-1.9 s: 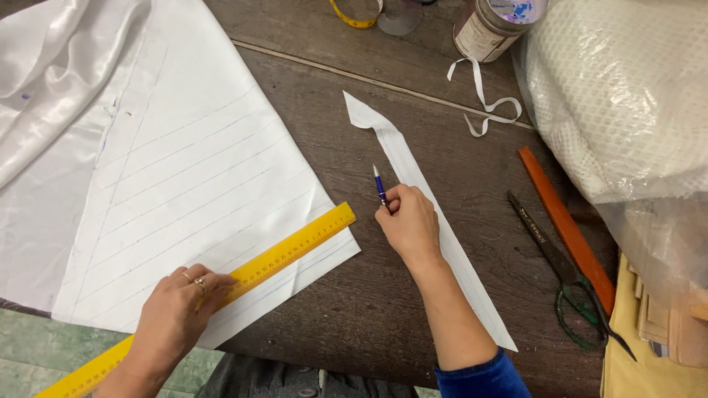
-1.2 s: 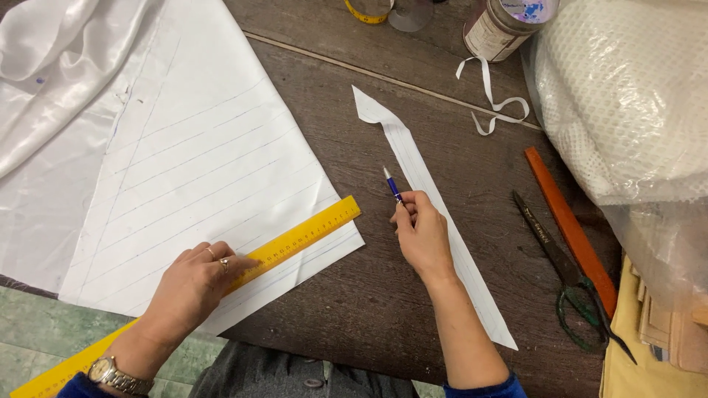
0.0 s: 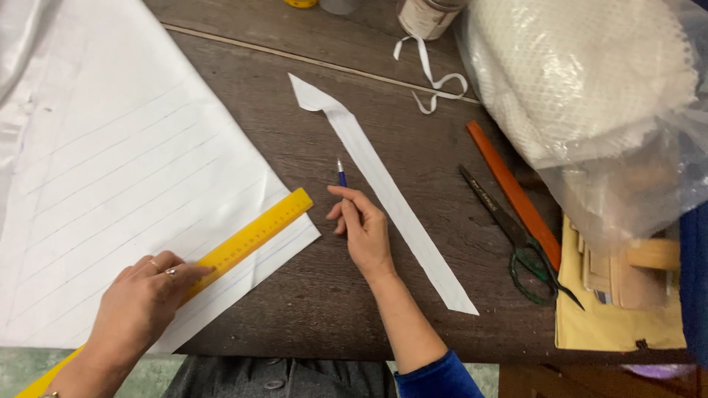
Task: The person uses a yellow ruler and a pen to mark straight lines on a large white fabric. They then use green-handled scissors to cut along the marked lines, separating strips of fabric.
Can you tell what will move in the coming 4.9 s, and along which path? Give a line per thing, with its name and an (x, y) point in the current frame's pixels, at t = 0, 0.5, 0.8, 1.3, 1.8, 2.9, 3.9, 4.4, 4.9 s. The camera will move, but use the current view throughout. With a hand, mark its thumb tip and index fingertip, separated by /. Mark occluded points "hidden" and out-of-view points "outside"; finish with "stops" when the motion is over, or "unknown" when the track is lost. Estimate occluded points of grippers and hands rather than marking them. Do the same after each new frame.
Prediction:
yellow ruler: (183, 287) (190, 281) (194, 277) (195, 277) (196, 277) (160, 311) (161, 308) (179, 298) (173, 300)
blue pen: (343, 184) (340, 212) (362, 223) (363, 226) (355, 230) stops
left hand: (195, 286)/(207, 272) (189, 282)/(204, 271) (186, 277)/(204, 268) (195, 284)/(209, 267) (201, 283)/(215, 269) (78, 367)/(64, 350) (87, 383)/(79, 355) (102, 384)/(94, 343) (97, 381)/(90, 340)
right hand: (344, 201)/(329, 189) (347, 214)/(336, 200) (347, 217)/(342, 212) (351, 223)/(339, 212) (343, 227)/(334, 218) (343, 226)/(336, 217) (335, 229)/(335, 217) (337, 226)/(338, 214) (337, 225)/(338, 212)

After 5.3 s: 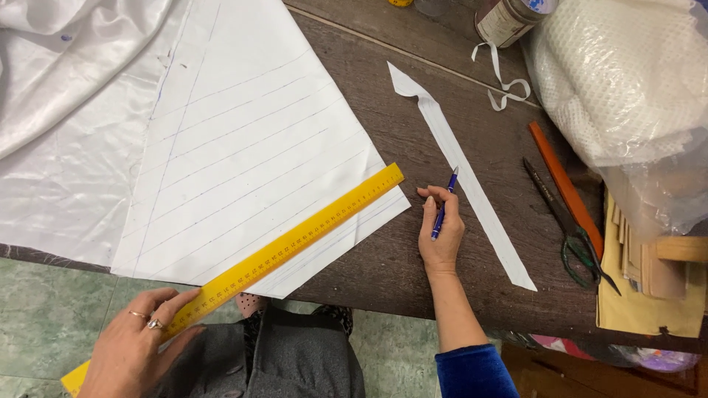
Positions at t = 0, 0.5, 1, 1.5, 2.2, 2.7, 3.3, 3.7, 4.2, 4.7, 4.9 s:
yellow ruler: (263, 262) (260, 265) (230, 210) (240, 243) (261, 269) (262, 272) stops
left hand: (197, 329)/(194, 288) (193, 331)/(193, 288) (164, 313)/(139, 273) (175, 324)/(164, 283) (187, 337)/(189, 293) (190, 341)/(192, 295) (191, 340)/(192, 294) (190, 341)/(192, 295) (192, 340)/(195, 294) (194, 338)/(197, 293) (199, 340)/(199, 294)
right hand: (431, 200)/(430, 191) (431, 200)/(429, 191) (433, 201)/(431, 192) (432, 202)/(430, 192) (431, 201)/(427, 193) (427, 202)/(419, 190) stops

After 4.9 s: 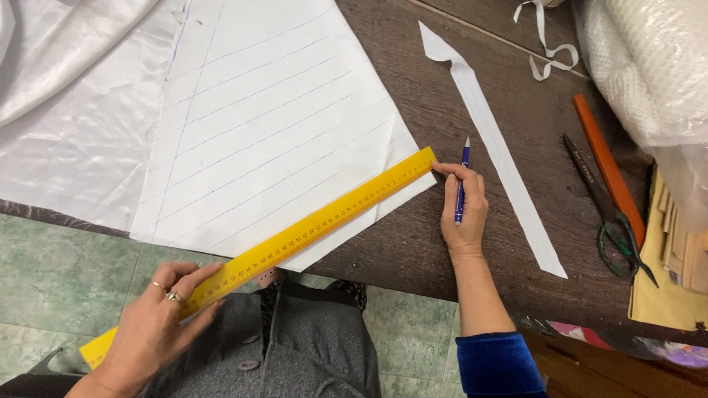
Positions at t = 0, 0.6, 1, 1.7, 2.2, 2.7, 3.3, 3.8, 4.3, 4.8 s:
yellow ruler: (279, 247) (282, 246) (282, 246) (307, 235) (300, 240) (309, 235) (299, 237) (295, 239) (301, 245) (303, 246)
blue pen: (462, 182) (463, 182) (462, 182) (464, 183) (470, 179) (479, 201) (420, 249) (391, 259) (358, 276) (355, 281)
left hand: (215, 306)/(215, 262) (218, 307)/(216, 265) (217, 308)/(216, 266) (309, 229)/(314, 222) (326, 217)/(385, 195) (331, 207)/(389, 191) (323, 218)/(381, 198) (323, 220)/(374, 203) (337, 212)/(374, 204) (342, 216)/(374, 207)
right hand: (451, 178)/(441, 168) (451, 178)/(441, 168) (451, 178)/(441, 168) (453, 176)/(442, 169) (436, 181)/(450, 161) (467, 215)/(470, 177) (422, 255)/(412, 240) (399, 266)/(386, 251) (369, 285)/(355, 270) (357, 287)/(349, 276)

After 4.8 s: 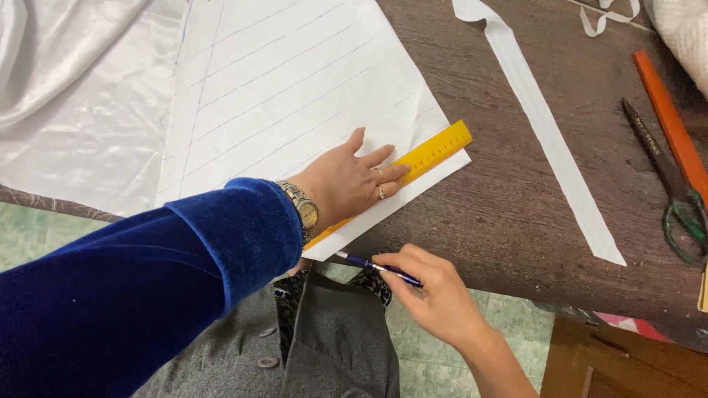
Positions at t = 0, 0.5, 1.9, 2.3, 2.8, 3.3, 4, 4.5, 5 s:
yellow ruler: (325, 232) (326, 231) (419, 162) (419, 161) (420, 160) (328, 232) (334, 230) stops
blue pen: (381, 269) (368, 271) (354, 265) (370, 258) (388, 246) (387, 247) (397, 240) (411, 234) (403, 239)
left hand: (365, 199)/(399, 189) (368, 197)/(398, 188) (365, 205)/(401, 189) (363, 205)/(401, 190) (362, 206)/(399, 191) (355, 189)/(397, 186) stops
right hand: (383, 274)/(374, 263) (374, 279)/(365, 269) (360, 273)/(352, 258) (375, 265)/(366, 252) (392, 251)/(384, 241) (391, 253)/(381, 239) (402, 244)/(393, 233) (414, 237)/(405, 226) (408, 242)/(398, 230)

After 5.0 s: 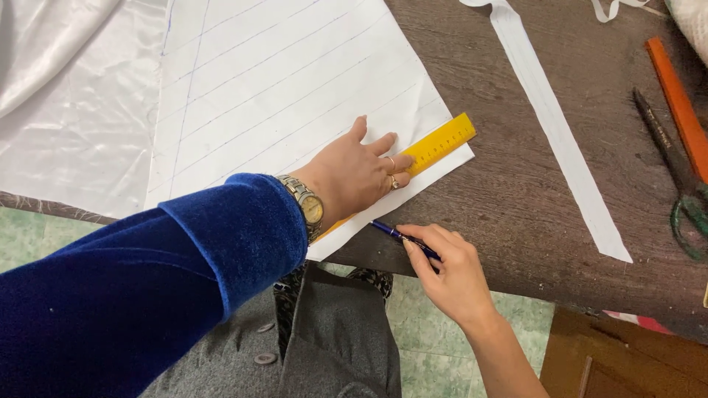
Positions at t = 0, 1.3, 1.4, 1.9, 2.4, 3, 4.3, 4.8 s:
yellow ruler: (331, 228) (327, 228) (327, 227) (326, 225) (326, 225) (327, 223) (451, 134) (457, 132)
blue pen: (403, 238) (408, 234) (411, 232) (423, 226) (428, 222) (431, 221) (480, 190) (480, 187)
left hand: (356, 183)/(401, 178) (362, 177)/(406, 175) (365, 177)/(407, 176) (371, 174)/(405, 176) (374, 174)/(402, 175) (372, 178)/(396, 176) (398, 160)/(431, 149) (402, 160)/(442, 148)
right hand: (408, 241)/(398, 229) (412, 238)/(402, 226) (414, 237)/(404, 225) (428, 230)/(416, 218) (433, 224)/(421, 214) (436, 226)/(425, 213) (487, 200)/(478, 187) (488, 194)/(481, 182)

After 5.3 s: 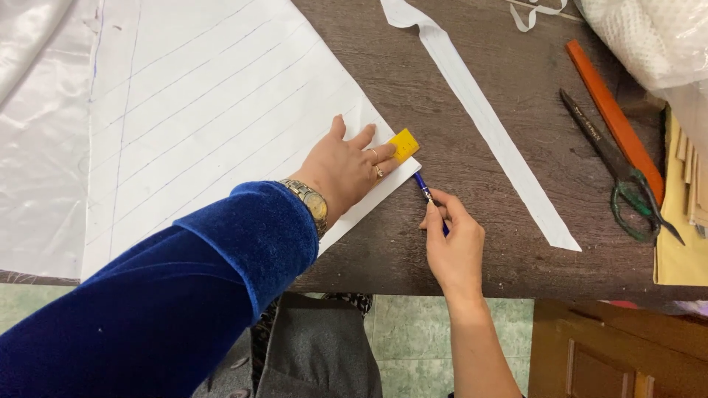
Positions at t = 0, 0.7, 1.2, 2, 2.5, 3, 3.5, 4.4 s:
yellow ruler: (403, 146) (403, 146) (322, 225) stops
blue pen: (429, 198) (426, 200) (423, 203) (414, 214) (419, 220) (398, 231) (386, 237) (405, 223)
right hand: (436, 205)/(430, 194) (432, 208)/(427, 196) (430, 210)/(425, 194) (418, 221)/(413, 204) (425, 228)/(418, 212) (402, 234)/(391, 217) (390, 238)/(378, 222) (410, 226)/(401, 211)

